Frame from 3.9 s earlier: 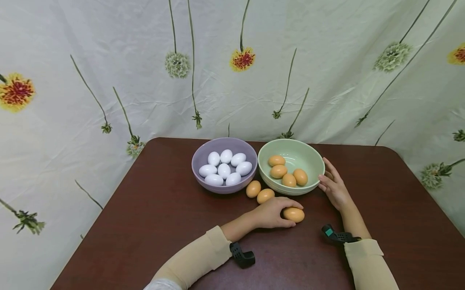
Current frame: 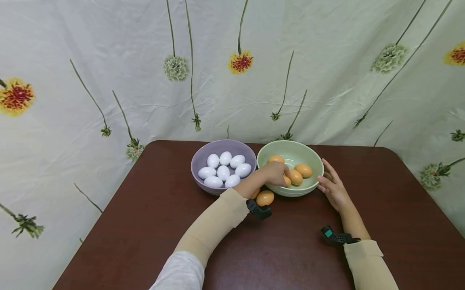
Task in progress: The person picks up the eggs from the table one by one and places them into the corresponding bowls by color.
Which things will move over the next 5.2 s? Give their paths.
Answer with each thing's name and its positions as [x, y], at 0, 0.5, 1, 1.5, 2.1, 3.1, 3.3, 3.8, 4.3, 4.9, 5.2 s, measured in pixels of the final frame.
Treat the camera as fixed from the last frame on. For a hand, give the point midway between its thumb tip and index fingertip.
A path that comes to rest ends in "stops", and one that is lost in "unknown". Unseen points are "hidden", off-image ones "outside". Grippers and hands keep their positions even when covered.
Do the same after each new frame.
brown egg: [265, 198] [265, 198] [265, 198] [265, 198] [265, 198] [265, 198] [265, 198] [266, 199] [271, 202] stops
left hand: [279, 181] [280, 182] [281, 174] [280, 173] [272, 182] [262, 197] [263, 198] [263, 198] [266, 201] [267, 203] [267, 204]

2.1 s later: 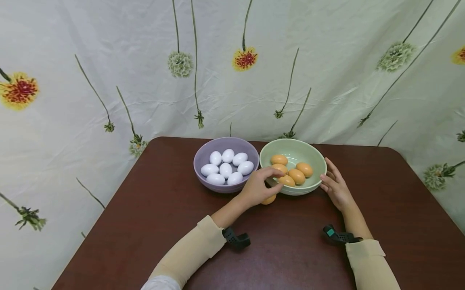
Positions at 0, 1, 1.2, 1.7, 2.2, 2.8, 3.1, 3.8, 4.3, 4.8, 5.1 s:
brown egg: [268, 198] [267, 196] [267, 196] [268, 197] [274, 200] [275, 202] [276, 202] [277, 203] [281, 198] [285, 185] [284, 176]
left hand: [274, 180] [265, 195] [265, 196] [265, 196] [268, 199] [269, 201] [269, 202] [271, 203] [275, 199] [279, 187] [278, 178]

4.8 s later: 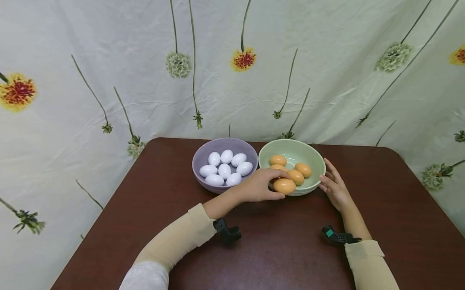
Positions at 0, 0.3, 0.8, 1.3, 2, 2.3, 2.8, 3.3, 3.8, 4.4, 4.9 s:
brown egg: [284, 186] [283, 177] [284, 173] [284, 172] [283, 172] [282, 175] stops
left hand: [278, 187] [277, 179] [278, 174] [277, 172] [276, 173] [276, 176] [275, 180] [279, 178] [281, 174] [275, 175] [269, 178]

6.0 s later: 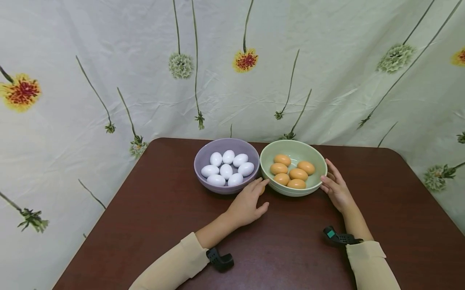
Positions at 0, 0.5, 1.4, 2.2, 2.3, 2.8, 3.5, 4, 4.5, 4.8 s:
brown egg: hidden hidden [260, 198] [265, 187] [267, 184] [272, 173] [278, 166] [283, 167] stops
left hand: [259, 191] [255, 194] [256, 197] [263, 187] [264, 184] [269, 173] [274, 166] [278, 168] [273, 169] [273, 170]

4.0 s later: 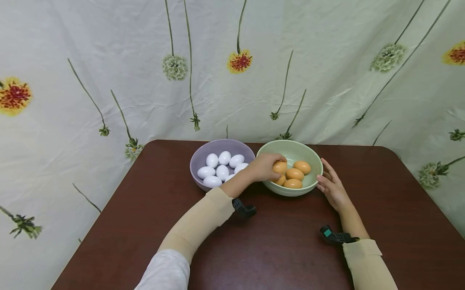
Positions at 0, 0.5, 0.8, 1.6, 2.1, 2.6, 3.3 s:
brown egg: [279, 168] [277, 169] [276, 170] [276, 176] [276, 175] [274, 175] [271, 175]
left hand: [274, 168] [269, 169] [269, 170] [269, 175] [269, 173] [272, 167] [243, 161]
right hand: [309, 166] [309, 165] [310, 166] [310, 166] [309, 166] [311, 165] [324, 151]

